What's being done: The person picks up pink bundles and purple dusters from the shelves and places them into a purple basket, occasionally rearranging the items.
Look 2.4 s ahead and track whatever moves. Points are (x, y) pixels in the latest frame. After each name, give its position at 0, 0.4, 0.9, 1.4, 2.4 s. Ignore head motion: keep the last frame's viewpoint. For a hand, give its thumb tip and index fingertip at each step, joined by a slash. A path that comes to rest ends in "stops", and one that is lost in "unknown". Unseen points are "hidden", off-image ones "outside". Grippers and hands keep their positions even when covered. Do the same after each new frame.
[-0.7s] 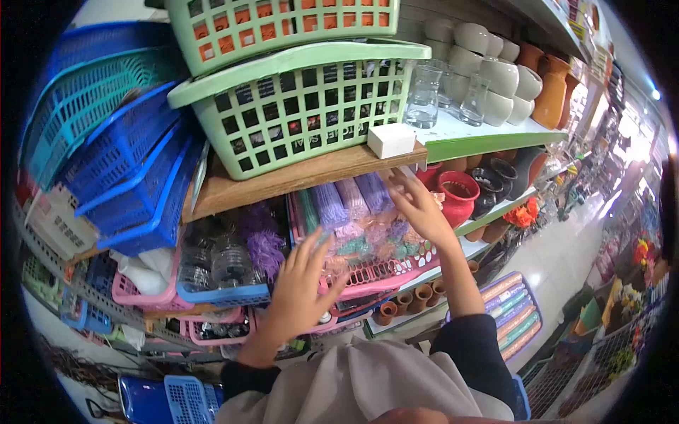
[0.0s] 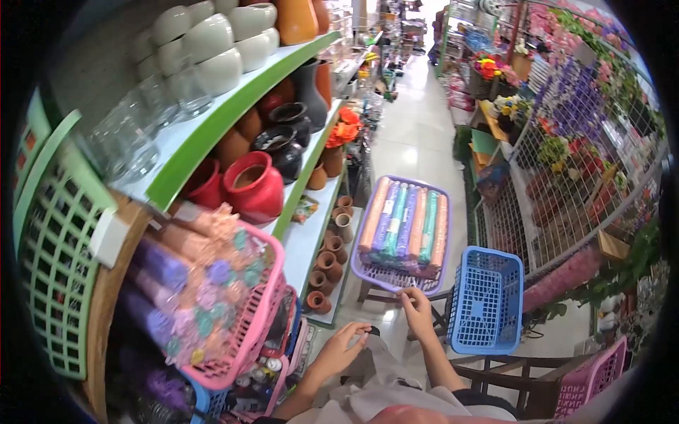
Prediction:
peach-pink wrapped bundle: (375, 214) (375, 214) (381, 197) (393, 215) outside
left hand: (367, 338)/(368, 326) (378, 253)/(373, 244) (378, 232)/(367, 216) (397, 254)/(379, 232) outside
right hand: (403, 295)/(400, 294) (401, 255)/(398, 255) (377, 212)/(385, 209) (394, 225)/(393, 224) outside/(175, 418)

